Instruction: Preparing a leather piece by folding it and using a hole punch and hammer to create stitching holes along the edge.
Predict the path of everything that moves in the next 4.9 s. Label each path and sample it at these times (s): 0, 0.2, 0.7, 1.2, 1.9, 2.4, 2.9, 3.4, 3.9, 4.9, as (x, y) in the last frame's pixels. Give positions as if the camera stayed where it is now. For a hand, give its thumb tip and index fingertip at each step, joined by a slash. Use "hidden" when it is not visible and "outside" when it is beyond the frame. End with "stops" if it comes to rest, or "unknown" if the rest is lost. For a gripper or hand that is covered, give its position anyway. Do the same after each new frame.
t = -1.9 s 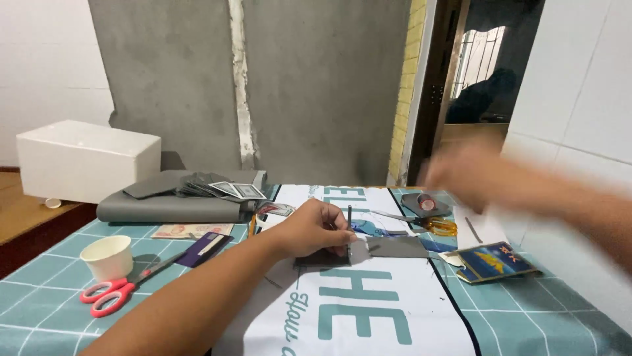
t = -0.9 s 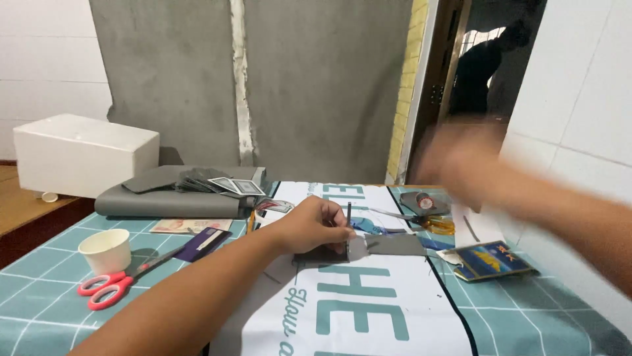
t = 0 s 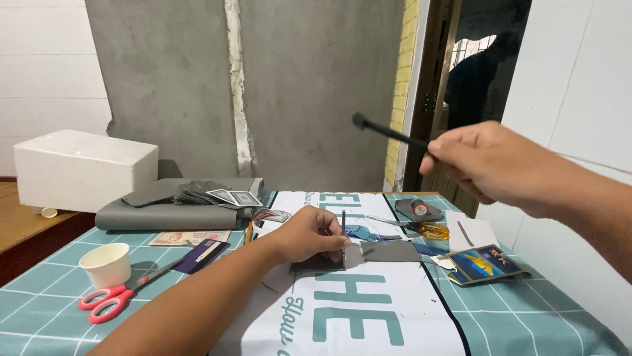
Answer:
small black hammer: (392, 134) (385, 144) (528, 33) hidden hidden (592, 23) hidden hidden hidden hidden
right hand: (433, 141)/(424, 178) (420, 156)/(416, 187) (419, 184)/(410, 196) (408, 127)/(393, 134) (460, 145)/(442, 141) (442, 175)/(435, 190) (573, 39)/(559, 84) (474, 135)/(458, 125) (447, 157)/(433, 147) (428, 194)/(416, 208)

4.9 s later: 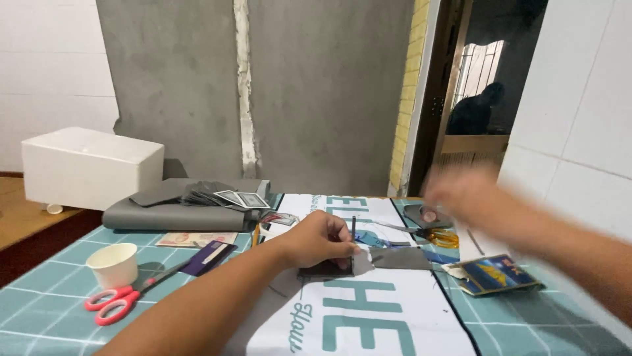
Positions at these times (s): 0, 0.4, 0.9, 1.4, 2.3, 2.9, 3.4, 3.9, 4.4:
small black hammer: hidden (540, 50) hidden hidden hidden (498, 62) (384, 231) (403, 269) (403, 269)
left hand: (360, 250)/(347, 254) (357, 249)/(344, 251) (353, 246)/(342, 248) (356, 248)/(342, 250) (357, 247)/(344, 250) (356, 250)/(343, 253) (353, 253)/(351, 253) (348, 255)/(346, 246) (343, 272)/(346, 245)
right hand: (439, 199)/(427, 213) (563, 49)/(527, 85) (497, 94)/(481, 105) (470, 155)/(439, 156) (442, 185)/(426, 191) (540, 79)/(500, 108) (395, 238)/(409, 250) (342, 233)/(346, 241) (348, 230)/(349, 246)

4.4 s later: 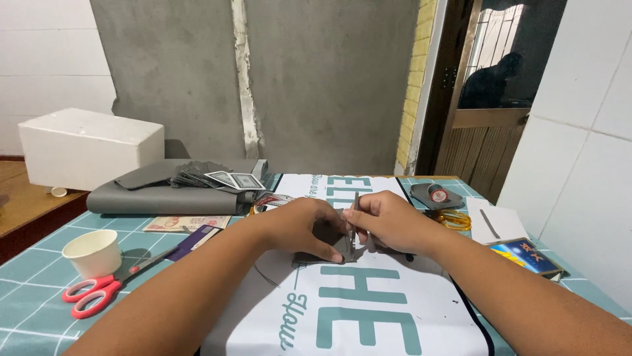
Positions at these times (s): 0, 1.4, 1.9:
metal stitching hole punch: (354, 220) (403, 172) (393, 182)
folded gray leather piece: (324, 253) (344, 205) (351, 213)
left hand: (341, 261)/(346, 231) (311, 157)/(325, 157) (359, 214)/(358, 193)
right hand: (347, 214)/(349, 231) (403, 153)/(396, 173) (385, 165)/(382, 181)

